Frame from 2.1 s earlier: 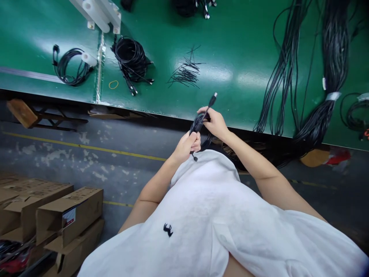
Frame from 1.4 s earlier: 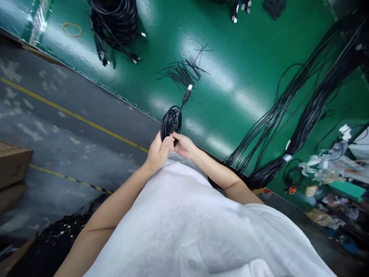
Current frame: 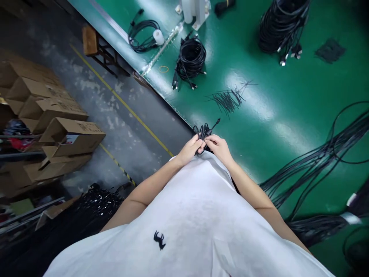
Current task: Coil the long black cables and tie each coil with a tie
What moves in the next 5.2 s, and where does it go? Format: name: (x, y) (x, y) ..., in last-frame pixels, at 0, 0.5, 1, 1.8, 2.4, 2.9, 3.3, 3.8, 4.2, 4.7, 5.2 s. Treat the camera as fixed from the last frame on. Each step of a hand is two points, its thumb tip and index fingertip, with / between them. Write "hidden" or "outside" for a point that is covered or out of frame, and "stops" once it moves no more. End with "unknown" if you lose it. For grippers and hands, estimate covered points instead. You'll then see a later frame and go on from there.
black USB cable: (202, 135) (184, 149) (171, 161) (184, 144) (204, 133) (209, 121) (222, 128) (248, 140) (253, 147) (252, 148) (230, 61)
left hand: (205, 140)/(206, 141) (201, 140)/(207, 137) (200, 138)/(200, 138) (200, 129)/(213, 117) (219, 125)/(219, 123) (221, 132)/(221, 117) (222, 133)/(225, 133) (243, 140)/(236, 143) (237, 139)/(239, 130) (233, 142)/(240, 126) (210, 74)/(207, 58)
right hand: (206, 142)/(203, 144) (202, 143)/(198, 140) (200, 136)/(202, 136) (208, 125)/(212, 129) (220, 125)/(221, 126) (222, 127)/(221, 125) (224, 132)/(220, 139) (252, 142)/(250, 142) (256, 143)/(259, 134) (255, 143)/(259, 132) (242, 152)/(243, 147)

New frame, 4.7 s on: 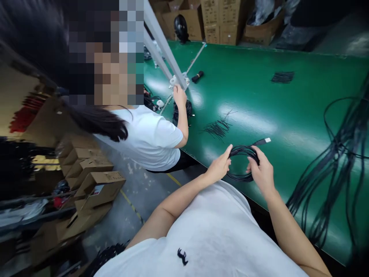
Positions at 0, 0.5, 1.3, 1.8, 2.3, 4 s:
black USB cable: (242, 162) (200, 110) (189, 101) (153, 97) hidden (145, 139)
left hand: (229, 161)/(232, 146) (196, 115)/(192, 106) (188, 106)/(185, 103) (159, 97)/(159, 93) unknown
right hand: (249, 157)/(251, 147) (248, 170)/(248, 164) (230, 201)/(229, 198) (226, 186)/(226, 183) (228, 194)/(228, 192) (301, 274)/(291, 254)

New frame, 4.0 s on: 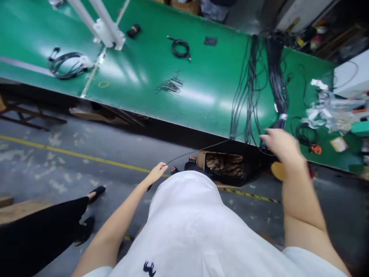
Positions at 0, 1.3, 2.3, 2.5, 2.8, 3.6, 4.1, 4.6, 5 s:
black USB cable: (199, 149) (178, 162) (153, 150) (169, 155) (187, 164) (168, 155) (172, 159) (184, 166) (155, 157)
left hand: (170, 166)/(170, 168) (171, 159)/(175, 163) (144, 146)/(149, 145) (177, 155)/(177, 158) (190, 168)/(191, 173) (170, 157)/(171, 158) (154, 160)/(163, 160) (184, 171)/(188, 173) (156, 155)/(161, 150)
right hand: (245, 139)/(239, 137) (190, 144)/(187, 147) (203, 165)/(207, 167) (186, 177)/(191, 175) (193, 165)/(195, 166) (191, 185)/(194, 182) (224, 142)/(224, 146) (195, 158)/(197, 160) (207, 174)/(209, 176)

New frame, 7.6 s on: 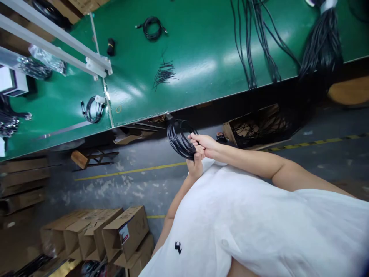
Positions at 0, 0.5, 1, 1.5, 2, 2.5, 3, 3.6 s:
black USB cable: (182, 138) (187, 153) (184, 139) (171, 114) (163, 110) (162, 115) (169, 116) (172, 119)
black twist tie: hidden hidden hidden hidden hidden hidden (188, 81) (177, 120)
left hand: (195, 153)/(199, 159) (170, 159)/(185, 165) (174, 137)/(182, 142) (167, 113)/(176, 122) (160, 111)/(167, 120) (162, 112)/(169, 119) (169, 118)/(176, 122) (169, 120)/(178, 123)
right hand: (189, 135)/(191, 139) (187, 137)/(174, 133) (175, 129)/(177, 133) (172, 110)/(178, 116) (173, 96)/(177, 100) (185, 84)/(189, 85) (189, 79)/(189, 78) (172, 124)/(178, 125)

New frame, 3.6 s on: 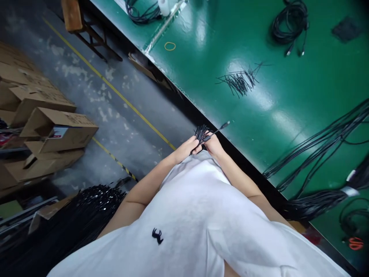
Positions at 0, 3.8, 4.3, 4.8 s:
black USB cable: (202, 135) hidden hidden (187, 124)

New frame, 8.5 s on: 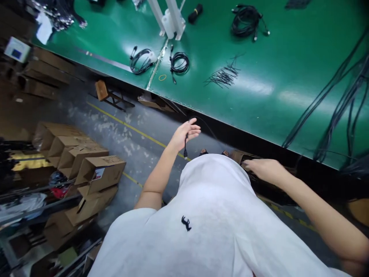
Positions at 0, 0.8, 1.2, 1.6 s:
black USB cable: (209, 132) (214, 136) (205, 149) (205, 150)
left hand: (190, 124)/(196, 121) (200, 130)/(206, 137) (189, 145)/(192, 154) (210, 138)/(215, 139)

